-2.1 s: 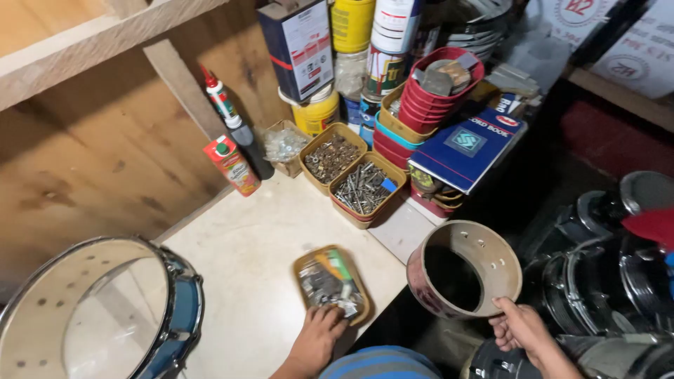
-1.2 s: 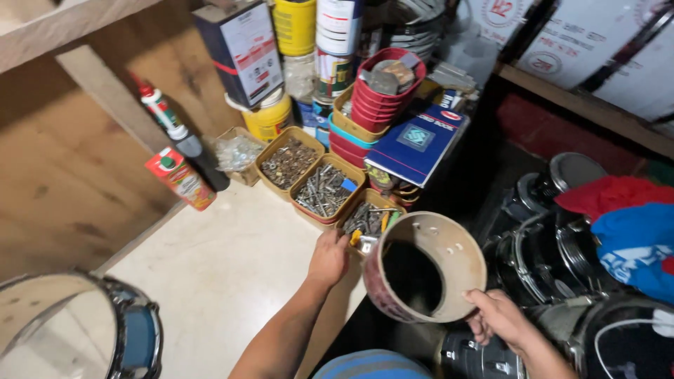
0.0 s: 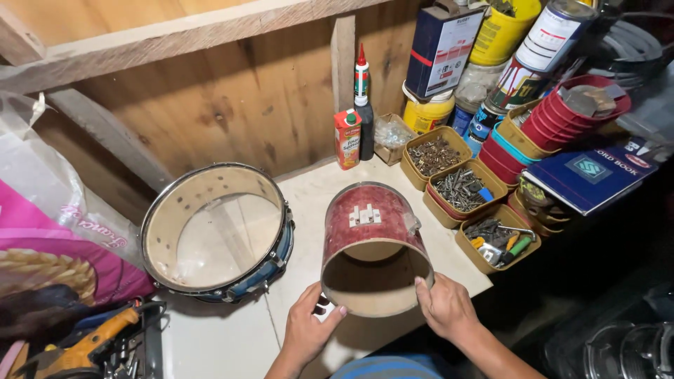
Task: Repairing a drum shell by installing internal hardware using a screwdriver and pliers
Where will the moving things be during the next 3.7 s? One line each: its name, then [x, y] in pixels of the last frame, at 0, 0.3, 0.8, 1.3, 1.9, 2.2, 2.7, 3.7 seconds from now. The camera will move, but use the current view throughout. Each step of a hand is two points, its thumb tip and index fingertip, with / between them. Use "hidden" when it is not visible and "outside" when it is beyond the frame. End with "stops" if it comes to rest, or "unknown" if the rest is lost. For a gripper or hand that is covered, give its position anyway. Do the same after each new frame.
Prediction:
red drum shell: [375, 249] [378, 261] [357, 243] [357, 243] [357, 243] [355, 241] [348, 241] [359, 262]
left hand: [343, 307]/[334, 280] [348, 301]/[334, 275] [363, 288]/[321, 278] [391, 305]/[367, 287] [291, 330]/[289, 314] [272, 377]/[271, 363] [246, 378]/[244, 362] [294, 307]/[293, 305]
right hand: [418, 280]/[429, 291] [416, 273]/[434, 294] [394, 280]/[390, 276] [386, 303]/[405, 312] [327, 309]/[332, 313] [349, 292]/[353, 269] [347, 266]/[354, 253] [381, 342]/[385, 324]

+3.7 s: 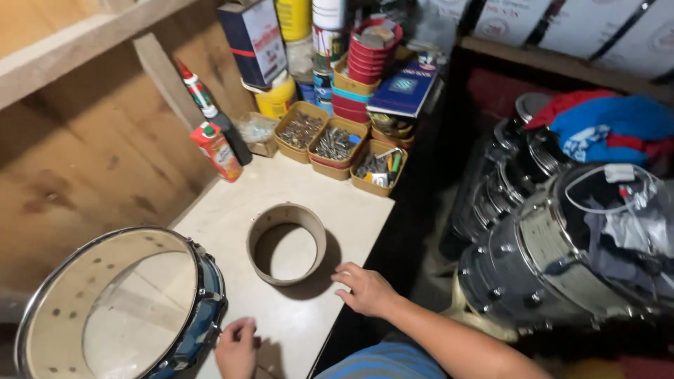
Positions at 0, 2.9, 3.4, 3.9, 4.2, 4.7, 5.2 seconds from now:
blue snare drum: [121, 311] [103, 233] [106, 227] [102, 224] [106, 219] stops
left hand: [250, 322]/[249, 322] [91, 147]/[85, 158] [124, 146]/[106, 146] [164, 185]/[140, 173] [207, 276]/[215, 295] outside outside

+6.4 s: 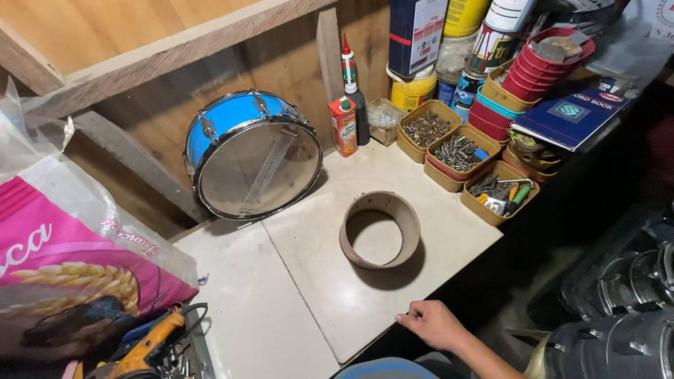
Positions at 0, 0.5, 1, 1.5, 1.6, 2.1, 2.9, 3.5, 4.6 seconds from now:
orange electric drill: [132, 354] [132, 354] [123, 323] [339, 179] [381, 162] [457, 147] [451, 168] [487, 172] [499, 132]
right hand: [398, 317]/[418, 327] [395, 315]/[414, 325] [409, 298]/[429, 307] [430, 234]/[434, 241] [428, 231]/[419, 225] [466, 189]/[460, 189] [441, 218]/[435, 217] [460, 199]/[448, 178] [508, 137]/[460, 135]

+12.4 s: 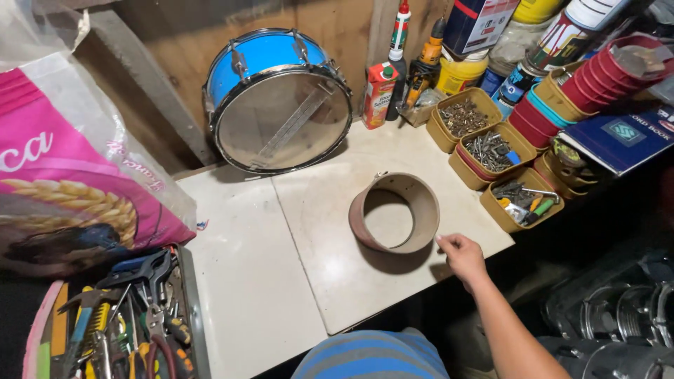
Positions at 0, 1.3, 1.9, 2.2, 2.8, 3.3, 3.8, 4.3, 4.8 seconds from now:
red drum shell: [395, 213] [397, 215] [397, 212] [391, 215] [386, 235] [389, 224] [391, 230] [394, 243] [407, 231]
red-handled screwdriver: hidden [321, 273] [322, 279] [318, 280] [346, 254] [346, 266] [341, 259] [348, 254] [331, 248]
left hand: [107, 348]/[109, 359] [329, 296]/[314, 272] [329, 302]/[315, 280] [327, 298]/[314, 282] [358, 271]/[349, 266] [361, 279]/[352, 277] [357, 275]/[348, 272] [366, 270]/[354, 262] [346, 267]/[334, 258]
right hand: [438, 238]/[438, 245] [439, 218]/[441, 228] [439, 220]/[441, 228] [430, 222]/[436, 230] [428, 248]/[438, 249] [440, 242]/[443, 235] [445, 243]/[438, 227] [441, 234]/[438, 228] [446, 223]/[451, 207]

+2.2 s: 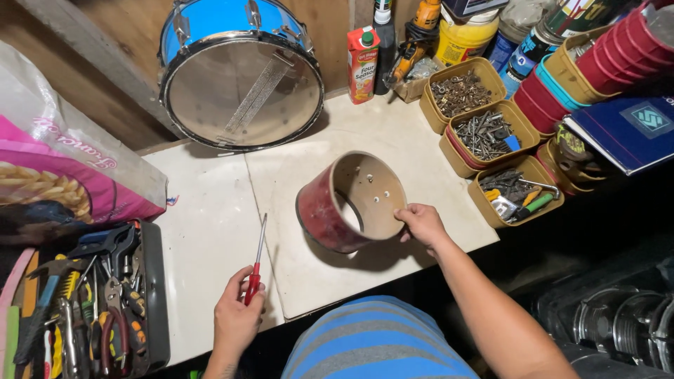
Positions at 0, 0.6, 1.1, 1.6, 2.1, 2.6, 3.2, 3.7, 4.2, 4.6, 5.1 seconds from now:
red drum shell: [352, 202] [345, 224] [341, 214] [343, 220] [348, 233] [364, 222] [397, 214] [374, 218] [378, 214] stops
red-handled screwdriver: [256, 267] [289, 243] [290, 255] [284, 248] [289, 244] [279, 235] [67, 335] [85, 335] [55, 326] [124, 301] [357, 245]
dark red-handled pliers: [115, 324] [115, 324] [115, 324] [115, 324] [115, 324] [115, 324] [115, 324] [111, 323] [111, 326] [197, 272] [384, 237]
left hand: [261, 288]/[254, 269] [298, 262]/[293, 255] [302, 270]/[297, 266] [296, 266]/[292, 262] [304, 262]/[297, 252] [293, 255]/[283, 245] [108, 333]/[93, 351] [128, 342]/[97, 363] [99, 344]/[96, 349] [183, 293]/[178, 284] [379, 277]/[371, 264]
right hand: [395, 212]/[401, 221] [390, 240]/[401, 242] [398, 236]/[400, 228] [404, 238]/[397, 220] [404, 226]/[400, 220] [409, 215]/[419, 197] [384, 236]/[377, 216] [342, 244]/[352, 217] [384, 243]/[383, 233] [328, 273]/[324, 268] [370, 259]/[368, 250]

